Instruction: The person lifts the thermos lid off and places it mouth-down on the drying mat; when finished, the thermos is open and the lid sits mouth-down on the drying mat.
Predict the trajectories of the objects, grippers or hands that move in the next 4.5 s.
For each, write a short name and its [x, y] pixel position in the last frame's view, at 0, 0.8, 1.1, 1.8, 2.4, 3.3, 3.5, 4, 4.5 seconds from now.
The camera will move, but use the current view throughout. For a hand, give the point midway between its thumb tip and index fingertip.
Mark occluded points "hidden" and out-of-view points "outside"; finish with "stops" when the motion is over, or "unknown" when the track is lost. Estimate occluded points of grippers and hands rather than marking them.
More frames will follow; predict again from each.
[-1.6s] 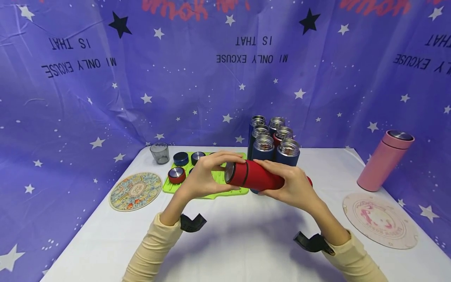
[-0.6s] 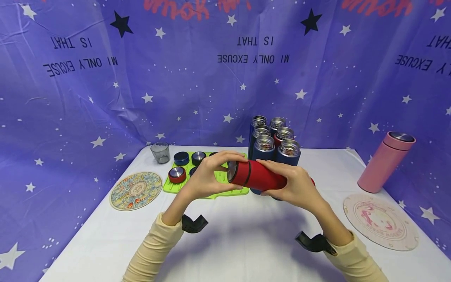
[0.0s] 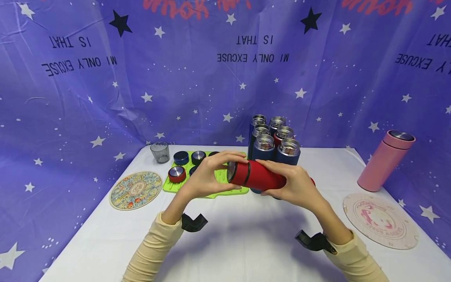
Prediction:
red thermos body: [278, 179] [279, 177] [277, 177] [279, 177] [279, 175] [288, 180] [296, 177] [316, 173] [327, 157]
red thermos lid: [238, 173] [238, 169] [238, 173] [238, 170] [235, 164] [222, 161] [221, 165] [223, 172] [223, 174]
left hand: [242, 174] [241, 171] [242, 175] [241, 172] [237, 165] [226, 163] [225, 166] [226, 172] [225, 174]
right hand: [259, 180] [259, 179] [260, 180] [261, 180] [263, 176] [282, 173] [292, 171] [315, 166] [330, 150]

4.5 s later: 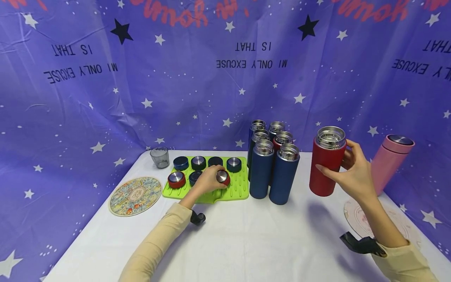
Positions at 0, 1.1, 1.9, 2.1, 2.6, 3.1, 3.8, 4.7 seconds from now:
red thermos body: [326, 161] [306, 146] stops
left hand: [225, 179] [220, 178] [197, 194] [194, 195] [192, 198] [192, 198] [192, 198] [196, 188]
right hand: [329, 154] [308, 137] [303, 141] [305, 142] [321, 152] [380, 158] [394, 158] [383, 151]

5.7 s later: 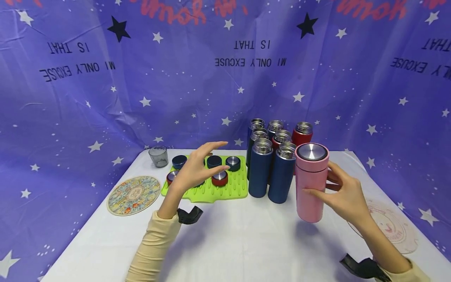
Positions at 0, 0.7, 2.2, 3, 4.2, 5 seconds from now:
pink thermos body: [311, 191] [267, 192] [268, 184] [275, 191] [271, 188] [277, 192]
pink thermos lid: [311, 157] [247, 163] [238, 173] [240, 178] stops
left hand: [226, 157] [239, 165] [241, 175] [246, 181] stops
right hand: [311, 176] [255, 178] [254, 184] [257, 187] stops

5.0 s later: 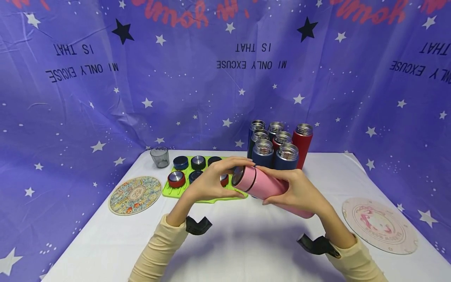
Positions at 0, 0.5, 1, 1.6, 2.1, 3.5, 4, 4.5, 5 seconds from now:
pink thermos body: [278, 192] [272, 184] [276, 192] [276, 185] [281, 195] [277, 182] [291, 186] [314, 179] [330, 168]
pink thermos lid: [244, 177] [242, 173] [241, 180] [242, 173] [245, 180] [231, 163] [229, 165] [228, 170] [235, 177]
left hand: [247, 182] [244, 175] [246, 181] [246, 175] [246, 182] [233, 164] [231, 166] [232, 171] [239, 178]
right hand: [260, 188] [258, 185] [258, 189] [259, 186] [262, 188] [269, 183] [281, 177] [313, 169] [334, 155]

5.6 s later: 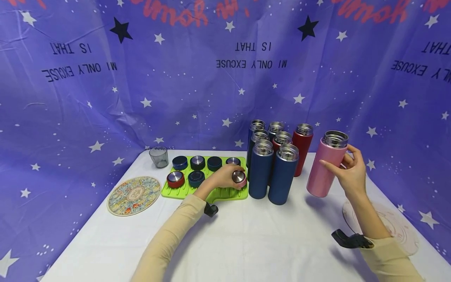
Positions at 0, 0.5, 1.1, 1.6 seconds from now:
pink thermos body: [326, 164] [316, 164] [306, 163] [303, 163]
left hand: [242, 181] [243, 181] [232, 178] [227, 176]
right hand: [333, 154] [322, 154] [310, 154] [307, 153]

